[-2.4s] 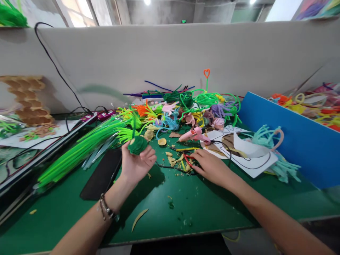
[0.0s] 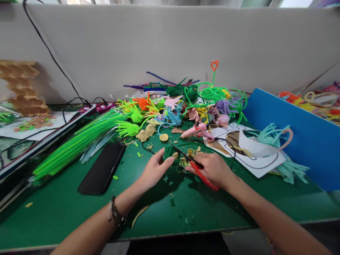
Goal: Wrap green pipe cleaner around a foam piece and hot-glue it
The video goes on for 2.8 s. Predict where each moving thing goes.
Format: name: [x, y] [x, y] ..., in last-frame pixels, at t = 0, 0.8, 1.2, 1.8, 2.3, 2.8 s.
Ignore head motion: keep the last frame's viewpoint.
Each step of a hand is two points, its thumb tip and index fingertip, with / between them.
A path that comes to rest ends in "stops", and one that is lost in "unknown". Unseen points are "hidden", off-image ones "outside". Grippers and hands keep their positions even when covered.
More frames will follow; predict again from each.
dark green pipe-cleaner-wrapped foam piece: [169, 154] [174, 152] [174, 148] stops
red and yellow handled scissors: [195, 166] [199, 163] [200, 162] [200, 161] [200, 160] [203, 164]
clear bag of bright green pipe cleaners: [77, 144] [77, 144] [77, 144] [77, 144] [81, 138] [49, 115]
left hand: [177, 157]/[179, 152] [174, 161]/[172, 143] [167, 133]/[169, 140] [152, 129]/[154, 131] [108, 133]/[100, 119] [73, 98]/[67, 96]
right hand: [182, 169]/[195, 170] [203, 157]/[204, 159] [208, 156]/[201, 159] [207, 155]/[204, 161] [205, 154]/[203, 162] [207, 148]/[203, 156]

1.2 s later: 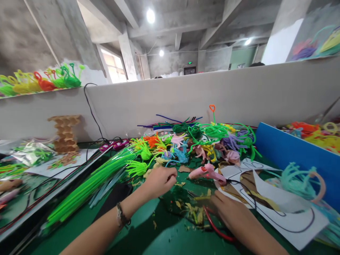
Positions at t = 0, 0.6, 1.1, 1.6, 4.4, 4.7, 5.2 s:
clear bag of bright green pipe cleaners: [89, 184] [89, 184] [95, 180] [78, 165] [159, 192] [158, 189] [164, 186]
left hand: [171, 177]/[174, 185] [157, 171]/[160, 172] [118, 173]/[113, 158] [97, 148]/[93, 144] [152, 191]/[162, 169] [149, 186]/[160, 167] [160, 186]/[167, 172]
right hand: [220, 205]/[212, 210] [218, 204]/[215, 213] [214, 203]/[214, 215] [215, 197]/[212, 207] [197, 181]/[195, 184] [199, 183]/[197, 177] [196, 181]/[189, 178]

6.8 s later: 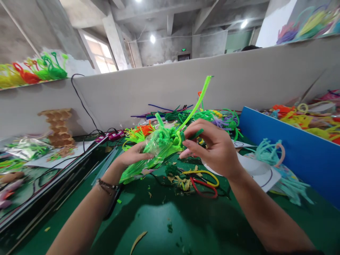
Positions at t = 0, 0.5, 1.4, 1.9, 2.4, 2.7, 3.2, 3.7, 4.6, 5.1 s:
clear bag of bright green pipe cleaners: [154, 150] [152, 150] [146, 155] [141, 158] [135, 120] [110, 143] [117, 177] [129, 187] [127, 178] [133, 171]
small bunch of dark green pipe cleaners: [187, 137] [186, 132] [181, 138] [212, 133] [248, 128] [189, 138] [205, 189] hidden hidden hidden
left hand: [155, 156]/[157, 149] [154, 157]/[158, 145] [176, 145]/[185, 131] [172, 133]/[179, 135] [130, 91]/[137, 92] [91, 121]/[107, 120] [147, 171]/[147, 161] [124, 229]/[122, 179] [118, 218]/[114, 171] [153, 181]/[136, 148]
right hand: [184, 142]/[185, 142] [185, 137]/[181, 137] [176, 142]/[174, 146] unknown

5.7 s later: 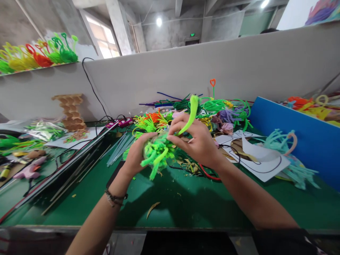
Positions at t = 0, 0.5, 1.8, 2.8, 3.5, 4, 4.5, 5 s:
clear bag of bright green pipe cleaners: [155, 150] [155, 151] [159, 148] [159, 146] [161, 143] [151, 158] [149, 161] [156, 166]
long dark green pipe cleaner: hidden hidden hidden [175, 137] [207, 116] [207, 106] [207, 92] [199, 156]
left hand: [158, 151]/[159, 135] [159, 151]/[156, 136] [166, 156]/[165, 133] [171, 152]/[167, 133] [169, 148]/[168, 135] [167, 159]/[172, 158] [169, 169]/[173, 169] [156, 164]/[161, 167]
right hand: [167, 137]/[170, 139] [174, 143]/[172, 146] [173, 156]/[171, 147] [175, 141]/[174, 144] [230, 103]/[224, 104] unknown

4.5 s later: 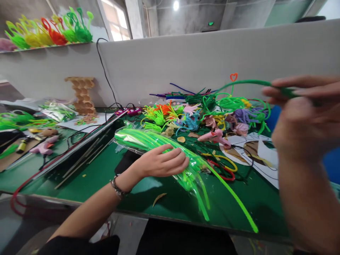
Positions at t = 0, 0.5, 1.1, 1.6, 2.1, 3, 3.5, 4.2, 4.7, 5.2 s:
clear bag of bright green pipe cleaners: [162, 152] [171, 158] [188, 160] [195, 166] [197, 171] [177, 142] [180, 139] [185, 133] [185, 134] [194, 129]
long dark green pipe cleaner: [247, 82] [212, 153] hidden hidden hidden hidden hidden hidden hidden hidden
left hand: [182, 163]/[187, 163] [172, 157]/[176, 160] [205, 187]/[208, 186] [216, 202]/[217, 202] [216, 201]/[217, 199] [180, 156]/[180, 130] [181, 152]/[180, 119] [179, 142]/[178, 134] [180, 143]/[176, 141] [178, 164]/[174, 121]
right hand: [270, 103]/[280, 103] [215, 163]/[215, 169] [217, 160]/[213, 157] [213, 174]/[210, 174] [213, 171]/[211, 174] [207, 154]/[200, 135] [188, 155]/[185, 144] [194, 147]/[200, 137] [196, 149]/[201, 146] [232, 120]/[228, 123]

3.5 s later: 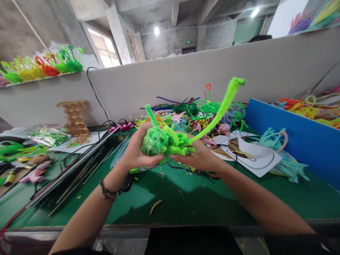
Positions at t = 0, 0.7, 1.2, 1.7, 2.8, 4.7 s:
clear bag of bright green pipe cleaners: [162, 144] [167, 139] [166, 139] [175, 135] [175, 134] [141, 128]
left hand: [163, 155]/[159, 128] [164, 147]/[164, 141] [163, 148]/[163, 147] [166, 167]/[160, 130] [154, 154]/[155, 135] [141, 140]/[140, 132]
right hand: [170, 157]/[167, 148] [172, 149]/[179, 140] [172, 150]/[179, 147] [197, 123]/[198, 126] [197, 134]/[194, 138] [182, 153]/[182, 122]

